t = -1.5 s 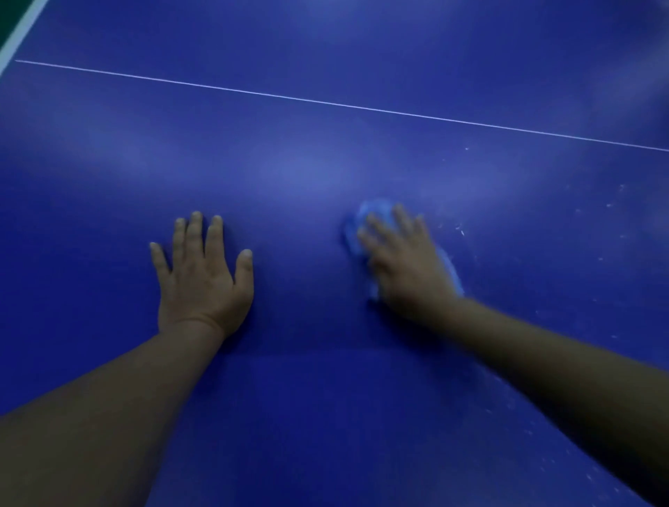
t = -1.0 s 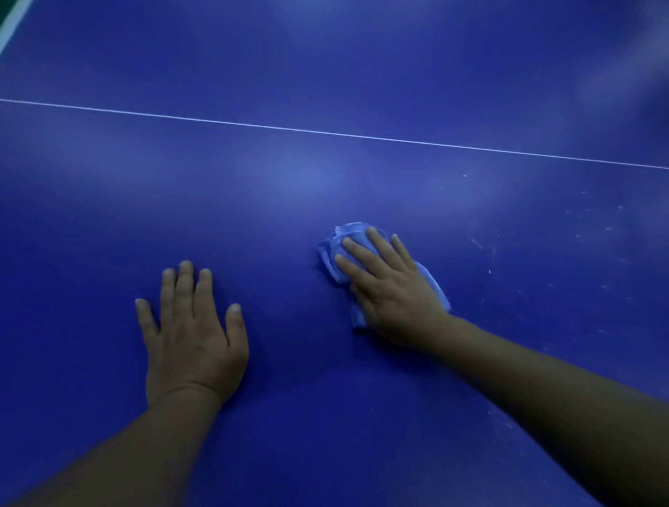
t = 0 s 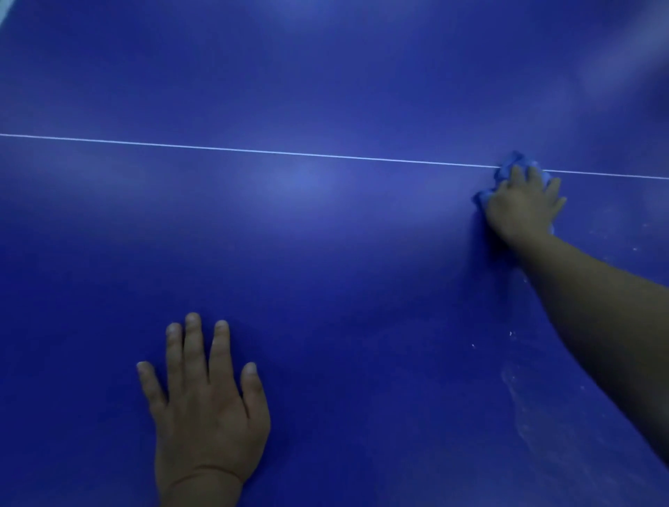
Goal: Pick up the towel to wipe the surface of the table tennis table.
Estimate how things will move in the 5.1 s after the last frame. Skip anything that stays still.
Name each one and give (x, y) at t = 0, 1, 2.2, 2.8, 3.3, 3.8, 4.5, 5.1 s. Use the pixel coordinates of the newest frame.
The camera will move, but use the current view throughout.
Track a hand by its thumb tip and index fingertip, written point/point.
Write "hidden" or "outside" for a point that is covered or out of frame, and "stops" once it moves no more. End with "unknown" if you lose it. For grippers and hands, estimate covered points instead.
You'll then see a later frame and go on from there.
blue towel: (520, 191) (533, 189) (487, 264) (512, 388) (377, 382) (534, 407) outside (548, 502)
left hand: (251, 365)/(216, 322) (252, 360)/(217, 322) (250, 364)/(214, 321) (250, 390)/(205, 334) outside outside outside outside
right hand: (491, 197)/(513, 179) (505, 191)/(522, 165) (482, 276)/(464, 254) (499, 403)/(465, 368) (370, 411)/(335, 391) (520, 425)/(491, 386) outside (530, 494)/(522, 445)

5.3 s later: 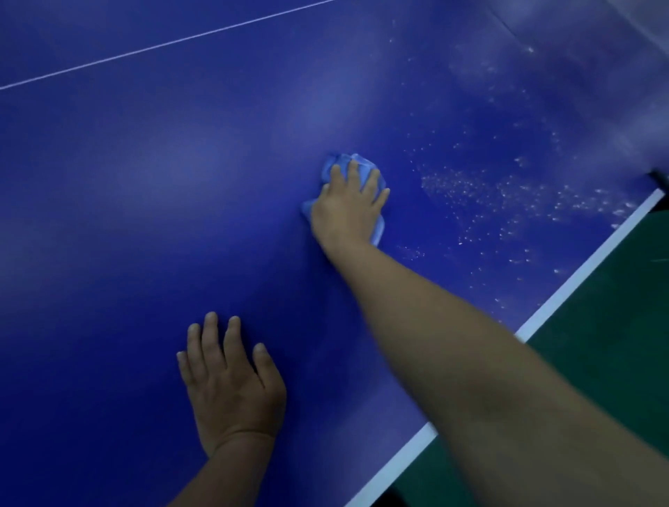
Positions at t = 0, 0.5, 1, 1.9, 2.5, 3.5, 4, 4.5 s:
blue towel: (348, 197) (490, 296) (416, 260) (495, 328) (633, 435) (499, 351) (418, 286) (251, 231)
left hand: (257, 346)/(229, 320) (260, 345)/(226, 320) (261, 345)/(226, 321) (266, 346)/(230, 321) (651, 498)/(629, 431) (333, 401)/(320, 361) (232, 381)/(202, 338) (226, 380)/(194, 344)
right hand: (324, 191)/(334, 170) (479, 287)/(488, 267) (403, 264)/(394, 243) (489, 331)/(480, 314) (664, 428)/(647, 424) (515, 330)/(501, 322) (404, 290)/(408, 264) (226, 241)/(232, 200)

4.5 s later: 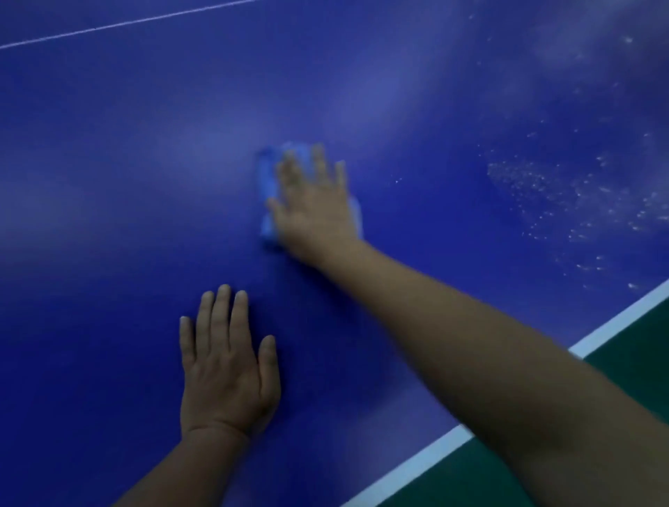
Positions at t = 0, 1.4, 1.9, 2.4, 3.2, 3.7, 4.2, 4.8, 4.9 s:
blue towel: (303, 197) (399, 241) (431, 329) (437, 345) (592, 243) (635, 251) (629, 252) (558, 242) (510, 239)
left hand: (265, 337)/(237, 298) (266, 336)/(242, 297) (272, 339)/(244, 297) (280, 338)/(241, 300) (489, 338)/(441, 312) (491, 338)/(439, 316) (487, 337)/(437, 315) (484, 332)/(435, 320) (492, 327)/(434, 320)
right hand: (279, 202)/(289, 162) (363, 239)/(378, 204) (391, 326)/(401, 285) (400, 366)/(394, 317) (562, 230)/(569, 201) (607, 241)/(611, 215) (602, 250)/(603, 218) (528, 256)/(520, 220) (485, 255)/(471, 222)

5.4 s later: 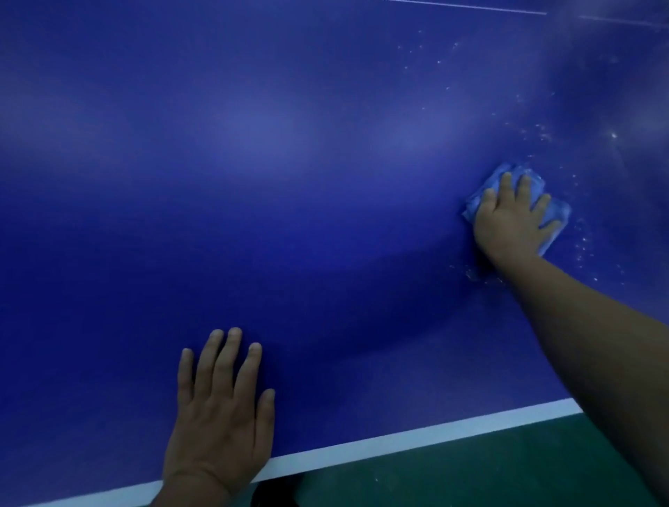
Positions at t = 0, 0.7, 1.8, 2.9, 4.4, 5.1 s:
blue towel: (517, 209) (510, 251) (584, 453) (416, 349) (308, 160) (302, 58)
left hand: (270, 381)/(246, 352) (266, 389)/(248, 349) (266, 393)/(245, 347) (265, 391)/(247, 348) (226, 142)/(206, 139) (241, 139)/(216, 126)
right hand: (492, 193)/(508, 179) (480, 234)/(501, 215) (618, 452)/(620, 450) (386, 351)/(398, 322) (279, 169)/(272, 149) (275, 62)/(271, 41)

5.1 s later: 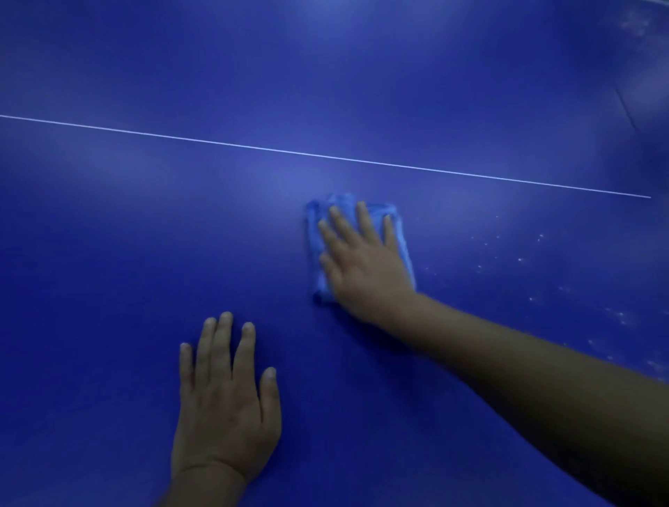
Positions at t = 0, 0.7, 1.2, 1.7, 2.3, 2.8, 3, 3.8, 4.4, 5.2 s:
blue towel: (358, 249) (369, 194) (435, 198) (449, 214) (442, 337) (487, 251) (480, 329) (528, 273) (534, 433) outside
left hand: (266, 370)/(241, 330) (268, 370)/(242, 331) (270, 368)/(243, 331) (271, 367)/(243, 327) (268, 366)/(240, 327) (269, 367)/(241, 326) (270, 367)/(243, 326) (278, 371)/(254, 325) (269, 491)/(253, 416) outside
right hand: (325, 255)/(324, 222) (337, 198)/(339, 169) (410, 180)/(423, 161) (420, 210)/(421, 185) (413, 354)/(396, 312) (457, 255)/(454, 221) (456, 348)/(432, 310) (496, 270)/(505, 238) (490, 409)/(512, 369) outside/(350, 505)

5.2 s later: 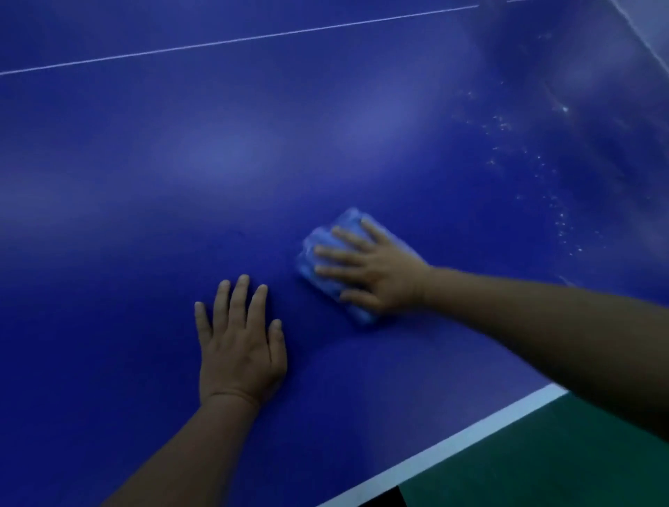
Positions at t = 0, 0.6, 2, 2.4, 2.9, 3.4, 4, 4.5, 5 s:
blue towel: (355, 263) (458, 336) (651, 408) (633, 317) outside (546, 338) (501, 311) (500, 287) (452, 145)
left hand: (275, 323)/(259, 292) (276, 322)/(257, 295) (468, 365)/(441, 325) (468, 365)/(442, 325) (471, 366)/(443, 326) (470, 362)/(444, 326) (467, 362)/(443, 326) (470, 363)/(449, 331) (408, 181)/(375, 169)
right hand: (341, 290)/(321, 263) (434, 357)/(415, 321) (663, 377)/(663, 380) (636, 314)/(639, 303) outside (540, 343)/(535, 326) (490, 318)/(486, 298) (498, 303)/(479, 280) (449, 157)/(433, 142)

